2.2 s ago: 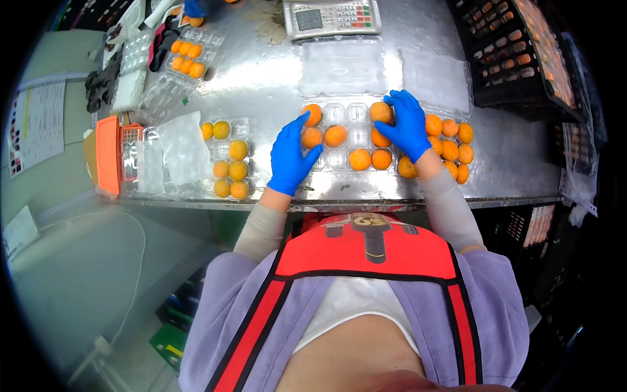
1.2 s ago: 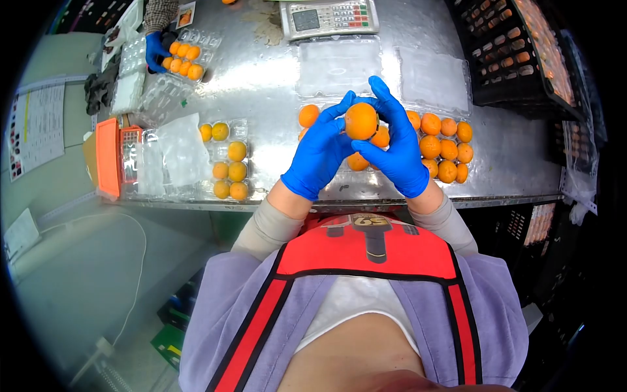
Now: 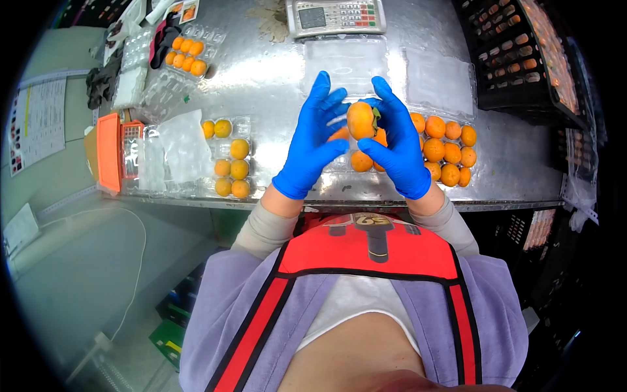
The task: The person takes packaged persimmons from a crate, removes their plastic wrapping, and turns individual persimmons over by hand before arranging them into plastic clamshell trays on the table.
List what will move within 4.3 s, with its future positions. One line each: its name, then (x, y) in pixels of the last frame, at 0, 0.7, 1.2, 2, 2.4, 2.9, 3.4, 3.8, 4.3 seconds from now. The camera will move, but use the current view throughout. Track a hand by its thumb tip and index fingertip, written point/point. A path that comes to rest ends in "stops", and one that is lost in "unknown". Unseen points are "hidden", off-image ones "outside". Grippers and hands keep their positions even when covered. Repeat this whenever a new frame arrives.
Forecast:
orange persimmon: (362, 121) (342, 126) (339, 131) (322, 129) (322, 130) (330, 130) (329, 127) (324, 119) (319, 126)
left hand: (352, 144)/(323, 81) (354, 147)/(322, 92) (350, 150)/(325, 104) (335, 146)/(300, 99) (312, 142)/(280, 105) (312, 137)/(299, 102) (315, 137)/(301, 97) (314, 131)/(298, 95) (323, 134)/(304, 97)
right hand: (363, 142)/(377, 86) (354, 148)/(370, 93) (347, 146)/(350, 96) (345, 118)/(315, 114) (337, 110)/(301, 117) (344, 105)/(308, 117) (341, 103)/(308, 110) (341, 100)/(318, 91) (331, 116)/(319, 97)

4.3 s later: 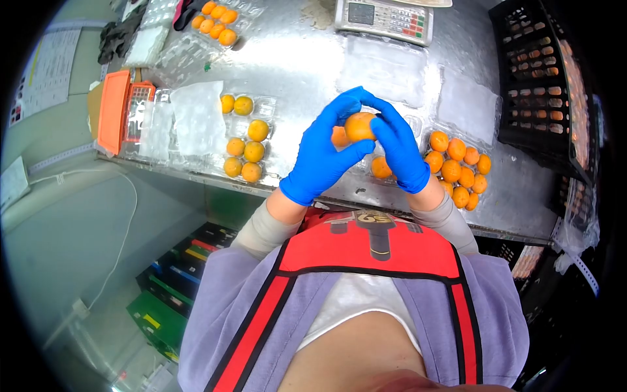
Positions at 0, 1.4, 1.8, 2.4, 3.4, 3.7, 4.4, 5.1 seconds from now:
orange persimmon: (362, 128) (368, 116) (368, 116) hidden hidden (376, 120) stops
orange persimmon: hidden (408, 148) (411, 146) (398, 135) (393, 130) (399, 135) (392, 125) (392, 119)
left hand: (366, 139)/(353, 96) (367, 124)/(362, 104) (364, 123)/(362, 99) (395, 144)/(388, 102) (380, 125)/(383, 105) (392, 153)/(398, 104) (390, 143)/(400, 110) (396, 127)/(386, 110)
right hand: (375, 122)/(364, 98) (406, 157)/(417, 138) (407, 156)/(418, 134) (391, 151)/(413, 110) (394, 144)/(404, 110) (404, 135)/(396, 114) (424, 127)/(417, 110) (406, 179)/(405, 158)

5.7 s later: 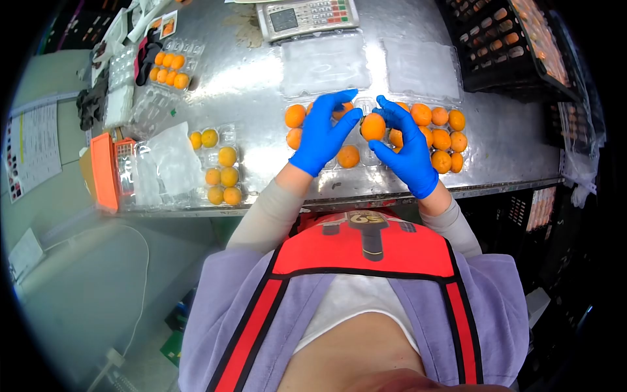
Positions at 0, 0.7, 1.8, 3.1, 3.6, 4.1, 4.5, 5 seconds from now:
orange persimmon: (372, 126) (357, 119) (339, 122) (323, 130) (327, 123) (317, 116) (223, 84) (185, 61)
left hand: (358, 118)/(351, 95) (339, 111)/(364, 111) (337, 136)/(321, 82) (336, 153)/(303, 85) (333, 138)/(324, 89) (329, 134)/(302, 79) (231, 82)/(210, 77) (194, 63)/(177, 59)
right hand: (373, 143)/(381, 102) (357, 139)/(374, 88) (348, 141)/(352, 88) (340, 143)/(350, 77) (346, 131)/(337, 90) (340, 121)/(324, 84) (343, 98)/(339, 78) (345, 86)/(340, 72)

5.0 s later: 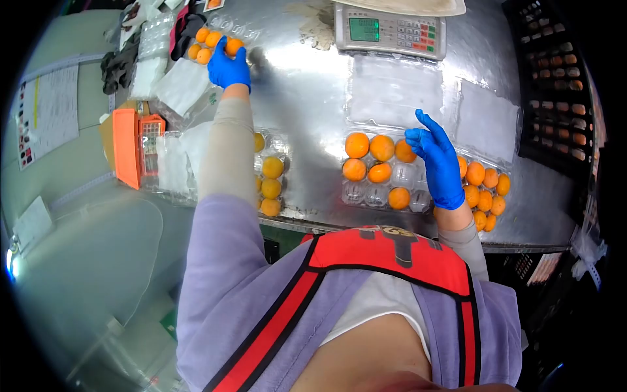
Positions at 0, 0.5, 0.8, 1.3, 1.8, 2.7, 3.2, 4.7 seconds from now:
orange persimmon: (399, 198) (399, 198) (401, 200) (417, 203) (417, 218) (410, 204) (413, 208) (418, 171)
left hand: (245, 50)/(225, 41) (300, 72)/(286, 45) (397, 213)/(419, 194) (414, 229)/(424, 181) (414, 252)/(420, 202) (401, 236)/(401, 177) (414, 248)/(417, 176) (423, 189)/(434, 155)
right hand: (423, 140)/(419, 117) (432, 162)/(436, 134) (430, 183)/(435, 155) (442, 202)/(448, 175) (438, 242)/(430, 199) (411, 231)/(428, 188) (420, 246)/(470, 198) (495, 204)/(505, 191)

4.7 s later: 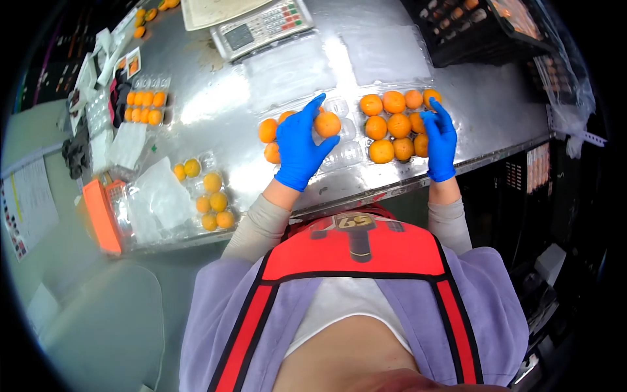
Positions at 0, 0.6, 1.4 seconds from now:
orange persimmon: (327, 124) (366, 118) (345, 114)
left hand: (335, 136)/(323, 99) (367, 133)/(369, 95) (347, 129)/(343, 92)
right hand: (427, 117)/(432, 100) (450, 145)/(463, 132) (439, 113)/(440, 103)

